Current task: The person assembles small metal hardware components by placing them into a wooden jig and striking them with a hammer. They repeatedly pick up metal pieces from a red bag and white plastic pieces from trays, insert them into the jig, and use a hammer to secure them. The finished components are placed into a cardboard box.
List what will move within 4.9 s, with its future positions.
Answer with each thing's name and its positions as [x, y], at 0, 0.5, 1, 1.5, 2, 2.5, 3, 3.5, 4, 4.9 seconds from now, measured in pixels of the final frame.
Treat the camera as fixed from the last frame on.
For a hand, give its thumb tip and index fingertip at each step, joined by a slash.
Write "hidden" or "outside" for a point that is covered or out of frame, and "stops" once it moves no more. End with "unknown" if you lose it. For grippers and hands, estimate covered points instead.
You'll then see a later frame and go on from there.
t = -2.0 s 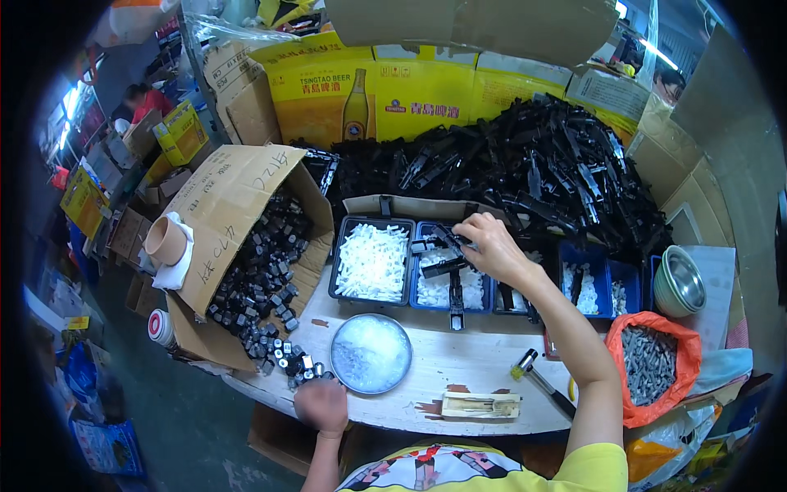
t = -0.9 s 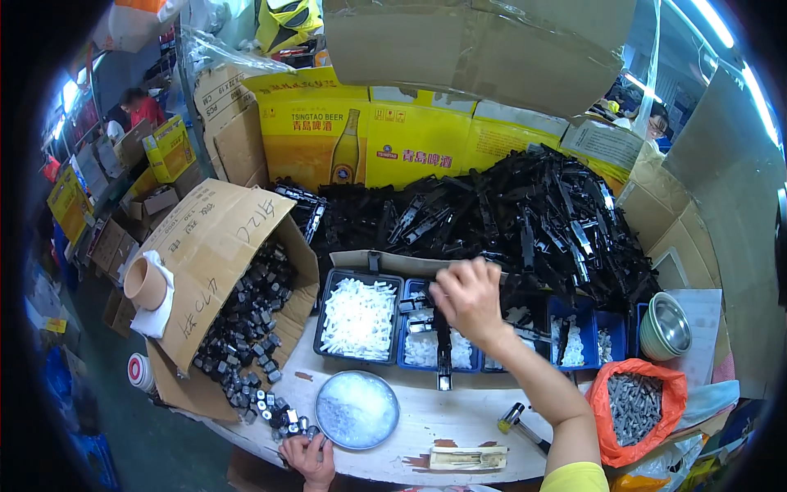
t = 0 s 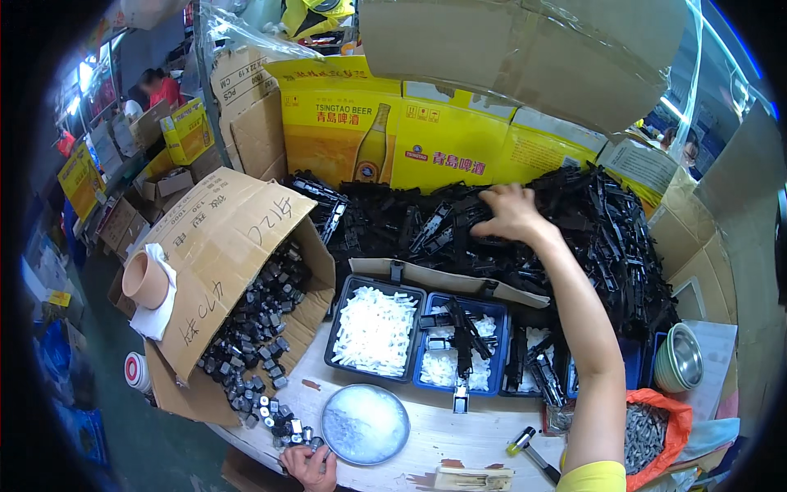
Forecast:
bunch of black plastic housings: hidden hidden hidden hidden hidden hidden [558, 181] [547, 211] [524, 410] [481, 420]
right hand: [479, 234]/[483, 197] [478, 208]/[472, 170] [472, 190]/[464, 159] [471, 200]/[478, 170] [559, 180]/[582, 167] [526, 218]/[531, 198] [548, 200]/[566, 182] [536, 236]/[536, 208] [510, 434]/[518, 391] [537, 450]/[541, 439]

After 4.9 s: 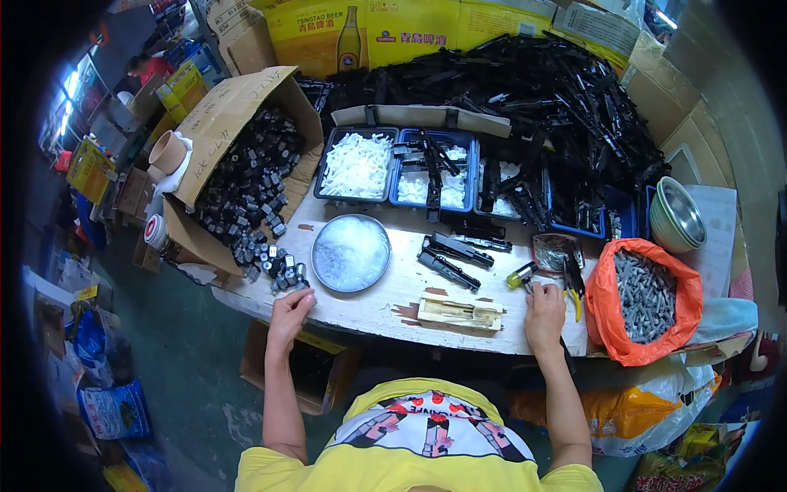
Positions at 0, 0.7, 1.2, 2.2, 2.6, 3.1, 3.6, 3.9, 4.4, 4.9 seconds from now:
long black plastic housing: hidden [450, 302] [447, 308] [462, 312] stops
small black and silver metal cap: hidden [400, 298] [430, 305] stops
small white plastic piece: hidden hidden hidden hidden hidden hidden [431, 243] [460, 279] [462, 286] [459, 295]
left hand: [313, 298]/[314, 295] [405, 310]/[403, 293] [428, 314]/[429, 298] [424, 247]/[417, 242] [413, 187]/[407, 181] [409, 171]/[408, 169] [424, 239]/[426, 234] [454, 278]/[456, 269] [455, 286]/[458, 278] [452, 294]/[458, 282]
right hand: [531, 298]/[534, 284] [469, 314]/[460, 306] [459, 319]/[450, 305] [526, 275]/[527, 270] [546, 260]/[547, 259] [548, 265]/[546, 256] [557, 258]/[554, 252] [497, 284]/[492, 279] [482, 291]/[474, 281] [463, 296]/[462, 288]

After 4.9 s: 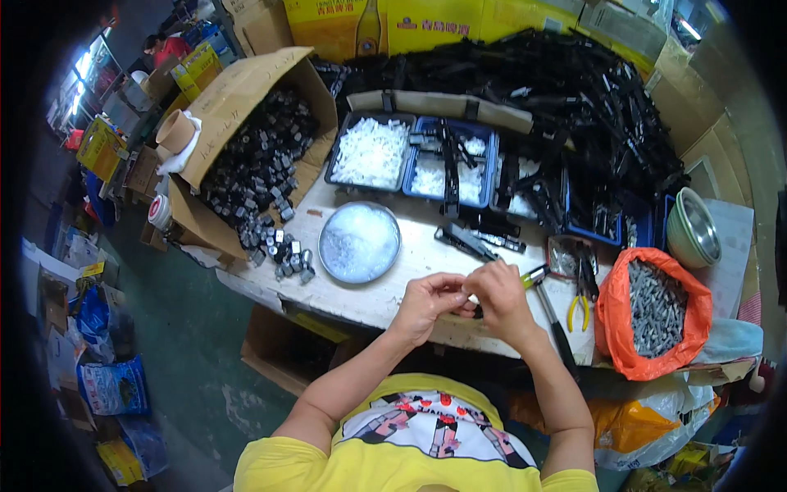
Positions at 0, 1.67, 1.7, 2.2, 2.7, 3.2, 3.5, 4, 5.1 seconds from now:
tiny white plastic insert: hidden hidden hidden hidden hidden [518, 186] [512, 189] [511, 255] [469, 300]
thin metal pin: hidden hidden hidden hidden hidden hidden hidden [531, 262] [473, 300]
left hand: [462, 294]/[468, 282] [451, 307]/[452, 296] [451, 308]/[452, 297] [523, 209]/[522, 208] [517, 202]/[518, 201] [525, 192]/[525, 191] [526, 191]/[528, 190] [509, 250]/[511, 249] [461, 299]/[469, 293]
right hand: [472, 297]/[472, 289] [474, 306]/[471, 299] [478, 304]/[475, 297] [558, 268]/[559, 263] [562, 259]/[561, 257] [565, 257]/[565, 255] [565, 253]/[564, 251] [537, 261]/[536, 262] [478, 306]/[478, 301]

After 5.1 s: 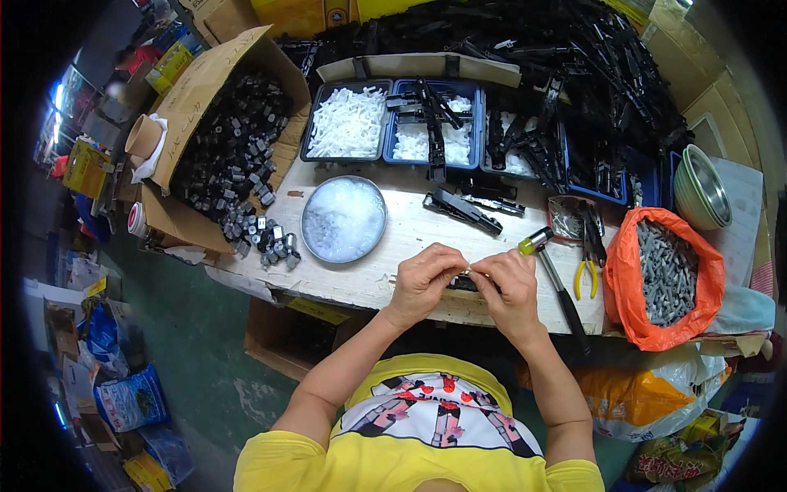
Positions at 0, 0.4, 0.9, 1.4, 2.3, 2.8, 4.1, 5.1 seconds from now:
left hand: [458, 270]/[465, 263] [455, 293]/[458, 273] [461, 285]/[460, 274] [571, 155]/[572, 156] [569, 153]/[570, 152] [572, 155]/[570, 154] [569, 160]/[565, 160] [494, 271]/[502, 260]
right hand: [476, 276]/[476, 271] [472, 290]/[469, 284] [515, 266]/[514, 256] [565, 234]/[564, 231] [561, 232]/[557, 225] [562, 233]/[556, 227] [566, 235]/[566, 230] [521, 262]/[523, 253]

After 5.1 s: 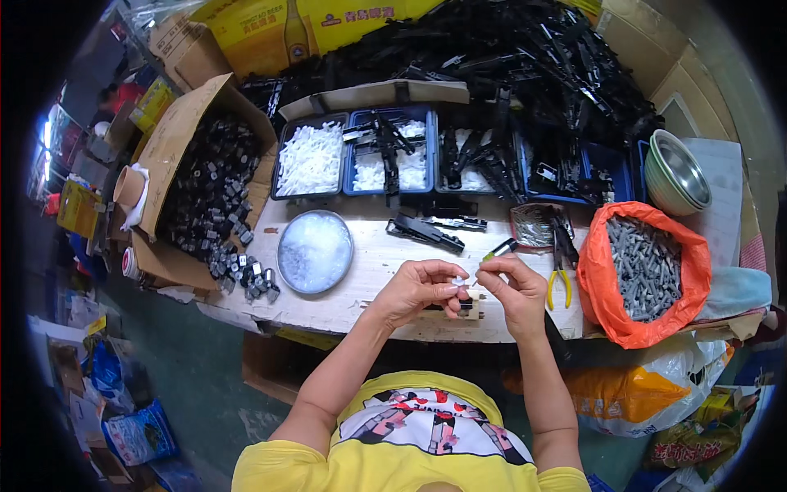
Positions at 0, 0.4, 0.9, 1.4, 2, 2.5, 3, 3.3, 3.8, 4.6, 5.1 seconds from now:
small pale plastic catch: [460, 282] [450, 290] [445, 293] [438, 286] [431, 298] hidden hidden hidden hidden hidden hidden
thin metal pin: [476, 280] [456, 279] hidden hidden hidden hidden hidden hidden hidden hidden hidden
slim white plastic rod: hidden hidden hidden hidden hidden hidden hidden hidden hidden [284, 228] [300, 245]
left hand: [455, 289]/[464, 277] [443, 293]/[456, 285] [436, 294]/[448, 290] [427, 288]/[443, 282] [421, 306]/[420, 299] [427, 308]/[426, 303] [433, 307]/[434, 296] [433, 309]/[435, 292] [335, 162]/[334, 155] [281, 241]/[281, 232] [295, 252]/[296, 246]
right hand: [481, 278]/[482, 268] [459, 278]/[461, 268] [455, 285]/[449, 276] [447, 295]/[445, 287] [447, 303]/[446, 299] [443, 305]/[440, 303] [604, 259]/[607, 254] [646, 280]/[655, 261] [645, 282]/[650, 269] [651, 301]/[663, 283] [662, 280]/[668, 267]

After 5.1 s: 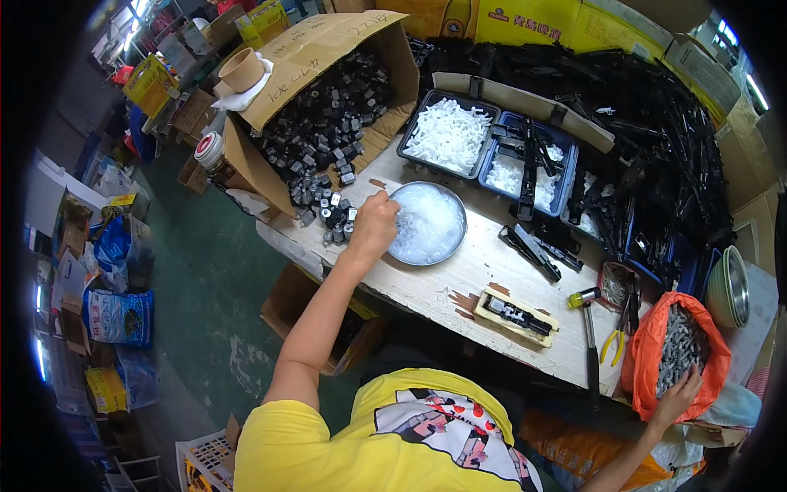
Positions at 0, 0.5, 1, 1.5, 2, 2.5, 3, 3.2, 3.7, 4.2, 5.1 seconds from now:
slim white plastic rod: [401, 210] [467, 273] [495, 300] [503, 310] hidden hidden hidden hidden hidden hidden hidden
gray metal bar piece: hidden [540, 316] [522, 313] [521, 316] [541, 326] stops
left hand: [393, 215]/[396, 209] [468, 264]/[473, 261] [498, 291]/[500, 290] [507, 298]/[511, 298] [510, 323]/[519, 304] [510, 325]/[519, 303] [508, 325]/[514, 323] stops
right hand: [686, 374]/[694, 366] [544, 323]/[546, 310] [523, 321]/[525, 308] [526, 330]/[530, 317] [555, 334]/[553, 337] [543, 333]/[545, 335] [541, 327]/[548, 331] [541, 328]/[551, 333] [538, 330]/[551, 336] [622, 311]/[625, 307] [633, 312]/[640, 299]

